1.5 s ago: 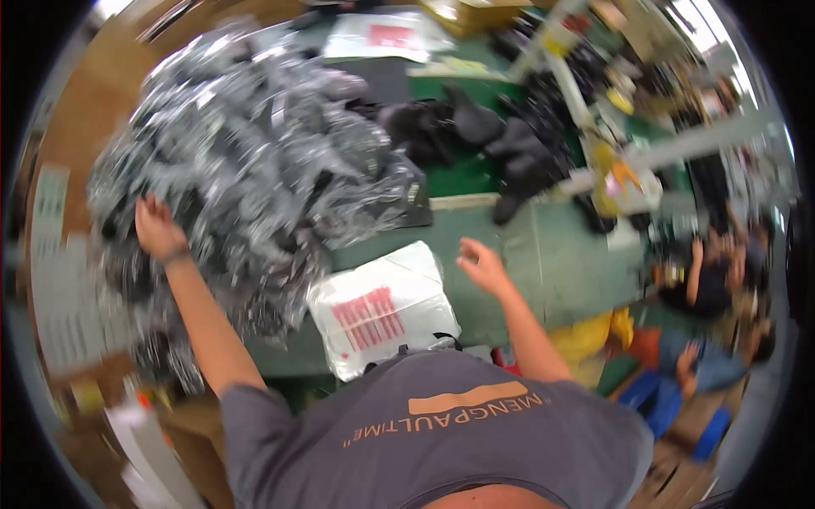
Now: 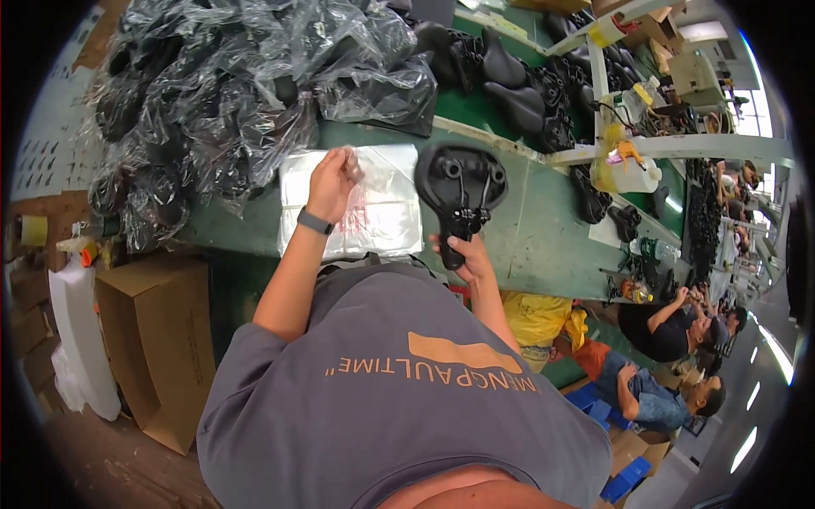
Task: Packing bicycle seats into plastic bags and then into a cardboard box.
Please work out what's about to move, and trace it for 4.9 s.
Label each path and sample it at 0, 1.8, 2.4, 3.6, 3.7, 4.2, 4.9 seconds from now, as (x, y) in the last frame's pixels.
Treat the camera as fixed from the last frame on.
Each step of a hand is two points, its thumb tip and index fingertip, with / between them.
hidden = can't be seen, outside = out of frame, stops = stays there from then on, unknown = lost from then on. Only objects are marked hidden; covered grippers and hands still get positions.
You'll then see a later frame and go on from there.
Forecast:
black bicycle seat: (460, 193) (342, 217) (329, 173) hidden hidden hidden hidden
clear plastic bag: (369, 185) (327, 205) (348, 175) hidden hidden hidden hidden
black bicycle seat: hidden hidden hidden (481, 93) (479, 104) (479, 195) (467, 228)
left hand: (343, 153)/(351, 156) (312, 165)/(326, 170) (324, 261)/(329, 256) (390, 203)/(389, 197) (398, 198)/(391, 194) (405, 187)/(397, 185) (405, 185)/(396, 186)
right hand: (450, 238)/(444, 218) (427, 241)/(417, 186) (398, 211)/(392, 190) (468, 85)/(493, 70) (460, 93)/(485, 75) (482, 217)/(503, 213) (466, 236)/(457, 247)

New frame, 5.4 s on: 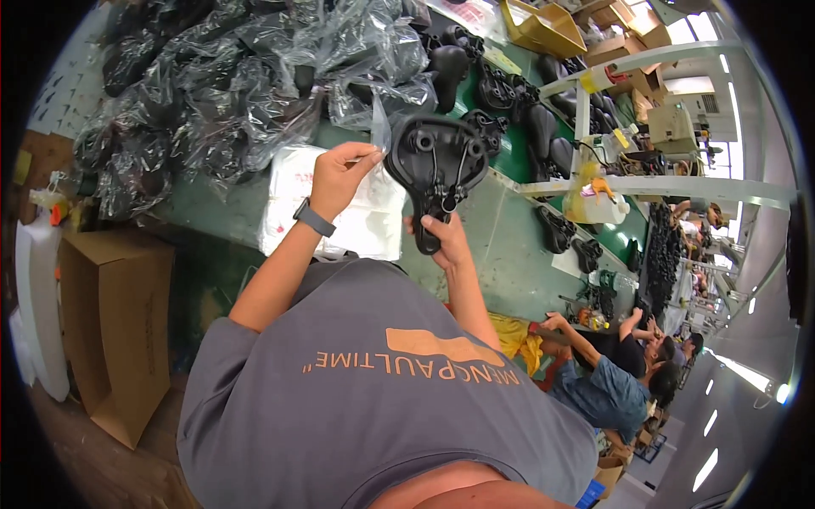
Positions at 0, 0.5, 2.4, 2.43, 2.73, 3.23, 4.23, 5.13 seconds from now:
black bicycle seat: (436, 168) (376, 169) hidden hidden hidden hidden hidden hidden
clear plastic bag: (378, 140) (343, 225) hidden hidden hidden hidden hidden hidden
black bicycle seat: (483, 131) (483, 131) (464, 131) (466, 129) (461, 208) (441, 228) (366, 203) (410, 77)
clear plastic bag: hidden hidden hidden hidden hidden hidden (354, 191) (409, 84)
left hand: (373, 157)/(376, 157) (338, 226)/(342, 219) (393, 205)/(380, 204) (390, 205)/(376, 203) (383, 200)/(373, 198) (384, 190)/(378, 192) (375, 198)/(379, 197) (357, 132)/(366, 133)
right hand: (426, 218)/(421, 202) (381, 222)/(374, 207) (488, 121)/(489, 136) (492, 121)/(484, 133) (487, 225)/(469, 218) (427, 257)/(458, 246) (395, 232)/(393, 197) (387, 127)/(407, 113)

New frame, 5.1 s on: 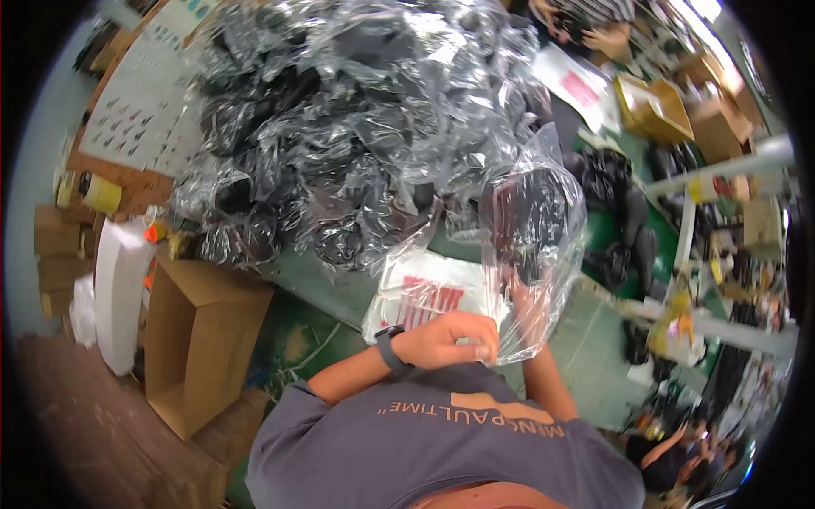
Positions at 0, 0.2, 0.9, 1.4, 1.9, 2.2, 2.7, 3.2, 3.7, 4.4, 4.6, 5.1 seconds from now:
black bicycle seat: (530, 219) (456, 174) (239, 231) (253, 96) hidden hidden hidden hidden hidden hidden hidden hidden
clear plastic bag: (528, 248) (455, 158) (237, 229) (253, 88) hidden hidden hidden hidden hidden hidden hidden hidden
black bicycle seat: (565, 183) (565, 183) (565, 183) (565, 183) (565, 183) (565, 183) (565, 183) (559, 176) (549, 249) (524, 296) (558, 301) (548, 302)
black bicycle seat: (633, 177) (633, 177) (633, 177) (633, 177) (633, 177) (633, 177) (633, 177) (622, 153) (623, 202) hidden hidden hidden
black bicycle seat: (611, 263) (611, 263) (611, 263) (611, 263) (611, 263) (611, 263) (611, 263) (611, 263) (611, 263) (611, 263) (611, 263) (573, 302)
black bicycle seat: (637, 345) (637, 345) (637, 345) (637, 345) (637, 345) (637, 345) hidden hidden hidden (647, 342) (628, 344) (590, 372)
black bicycle seat: (651, 222) (651, 222) (651, 222) (651, 222) (651, 222) (651, 222) (651, 222) (651, 222) (632, 257) (581, 316) stops
black bicycle seat: (661, 253) (661, 253) (661, 253) (661, 253) (661, 253) (661, 253) (661, 253) (661, 253) (624, 285) (637, 382) stops
left hand: (473, 328)/(480, 320) (464, 230)/(449, 200) (236, 232)/(213, 234) (252, 137)/(266, 130) (369, 196)/(374, 197) (507, 349)/(517, 325) (555, 241)/(531, 214) (555, 209)/(534, 196) (538, 283)/(528, 273) (519, 316)/(500, 298) (556, 317)/(559, 285) (577, 328)/(564, 317)
right hand: (500, 278)/(521, 258) (458, 268)/(484, 230) (488, 321)/(490, 299) (468, 338)/(473, 315) (500, 370)/(523, 347) (678, 244)/(688, 241) (615, 208)/(629, 199) (599, 158)/(613, 147) (603, 219)/(603, 216) (651, 339)/(661, 343) (634, 335)/(638, 329) (652, 349)/(649, 374)

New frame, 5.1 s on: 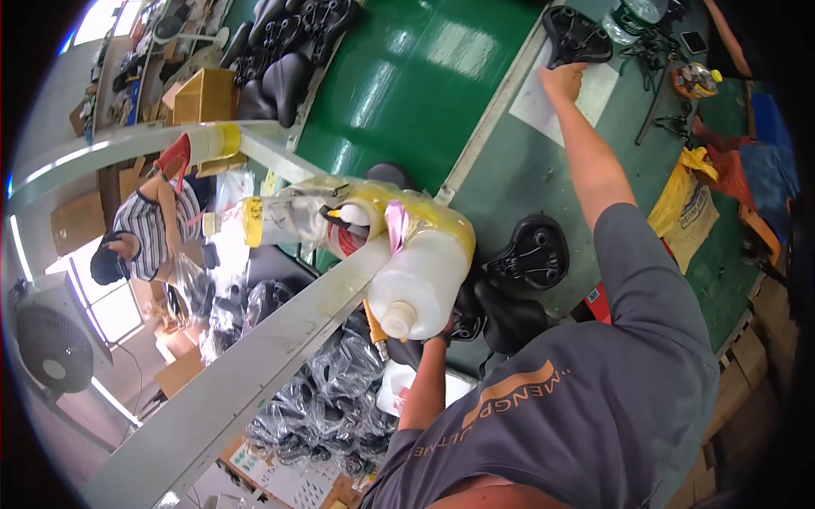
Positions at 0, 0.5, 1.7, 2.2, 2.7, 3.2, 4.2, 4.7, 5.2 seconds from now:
black bicycle seat: (414, 321) (472, 349) (464, 336) stops
black bicycle seat: (576, 38) (519, 211) (466, 425) (452, 431) (281, 399) (355, 458) (359, 471) (347, 451) (270, 460)
clear plastic bag: hidden hidden hidden hidden (409, 384) (386, 444) (389, 466) (344, 452) (268, 453)
left hand: (452, 291)/(442, 293) (470, 320)/(460, 318) (424, 352)/(422, 353) (416, 354)/(420, 349) (404, 387)/(408, 382) (382, 443)/(383, 437) (378, 468)/(378, 467) (373, 485)/(374, 480) (268, 464)/(267, 460)
right hand: (539, 67)/(587, 69) (555, 239)/(557, 203) (491, 420)/(497, 413) (475, 422)/(480, 412) (321, 385)/(310, 377) (392, 452)/(388, 438) (389, 464)/(387, 453) (375, 446)/(363, 430) (360, 435)/(345, 428)

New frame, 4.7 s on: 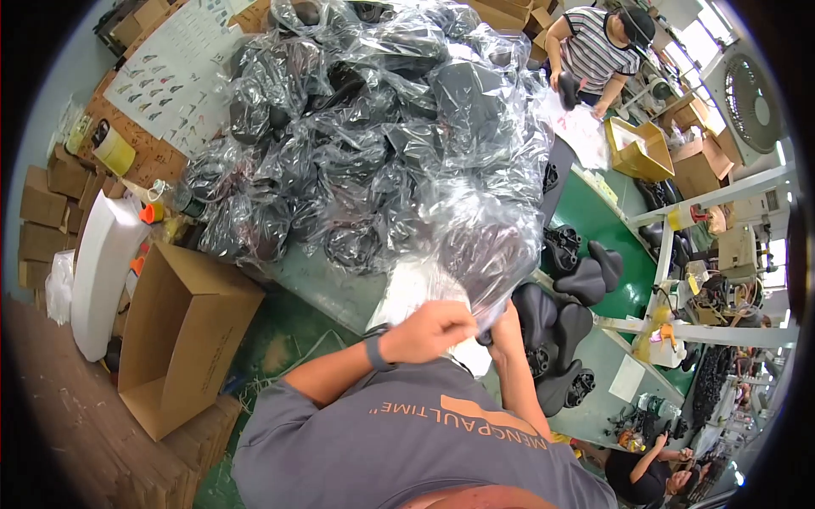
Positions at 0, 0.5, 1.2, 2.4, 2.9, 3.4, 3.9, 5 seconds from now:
black bicycle seat: (535, 312) (535, 312) (555, 314) (480, 329) (475, 302) (485, 284) (435, 58) hidden
black bicycle seat: (529, 357) (529, 357) (529, 357) (529, 357) (529, 357) (529, 357) (529, 357) (495, 390)
black bicycle seat: (486, 261) (328, 31) hidden hidden hidden hidden hidden hidden
clear plastic bag: (481, 252) (340, 32) hidden hidden hidden hidden hidden hidden
clear plastic bag: hidden hidden (434, 275) (413, 331) (429, 343) (490, 294) (447, 69) hidden
left hand: (473, 330)/(470, 327) (317, 22)/(323, 22) (457, 280)/(457, 273) (391, 321)/(392, 321) (400, 334)/(412, 335) (479, 364)/(478, 361) (419, 40)/(426, 44) (481, 304)/(480, 306)
right hand: (478, 302)/(493, 279) (490, 276)/(502, 253) (543, 345)/(562, 328) (477, 387)/(462, 355) (479, 362)/(465, 346) (489, 330)/(508, 296) (519, 292)/(535, 267) (497, 408)/(496, 407)

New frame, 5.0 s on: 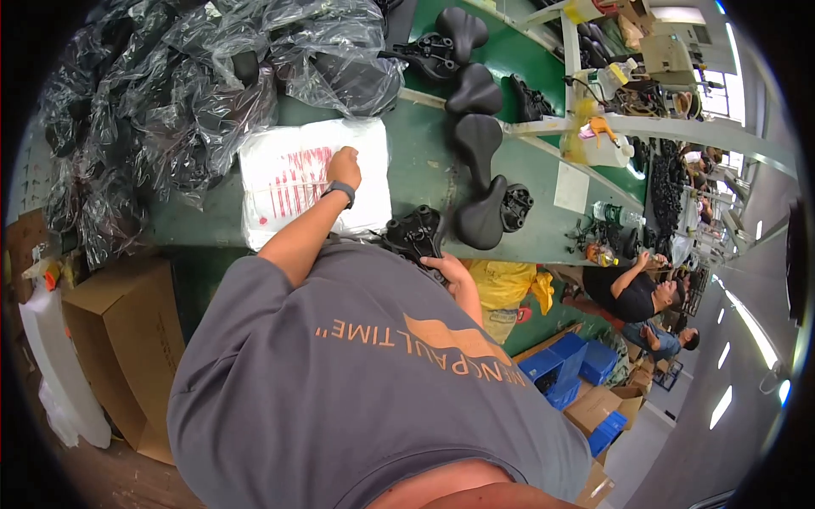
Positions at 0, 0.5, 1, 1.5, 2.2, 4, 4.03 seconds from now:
black bicycle seat: (418, 237) (321, 147) (331, 90) (358, 97) (150, 29) hidden hidden
black bicycle seat: (478, 143) (478, 143) (478, 143) (478, 143) (478, 143) (328, 136) (313, 140)
clear plastic bag: (318, 172) (306, 211) (243, 220) (332, 96) (159, 23) hidden hidden
left hand: (351, 150)/(353, 153) (271, 210)/(283, 207) (184, 209)/(190, 210) (317, 213)/(317, 207) (111, 34)/(113, 34) (267, 184)/(273, 177) (264, 194)/(267, 187)
right hand: (422, 258)/(423, 256) (356, 207)/(337, 183) (340, 201)/(323, 172) (349, 153)/(359, 122) (454, 151)/(478, 135) (357, 198)/(338, 173) (342, 197)/(323, 177)

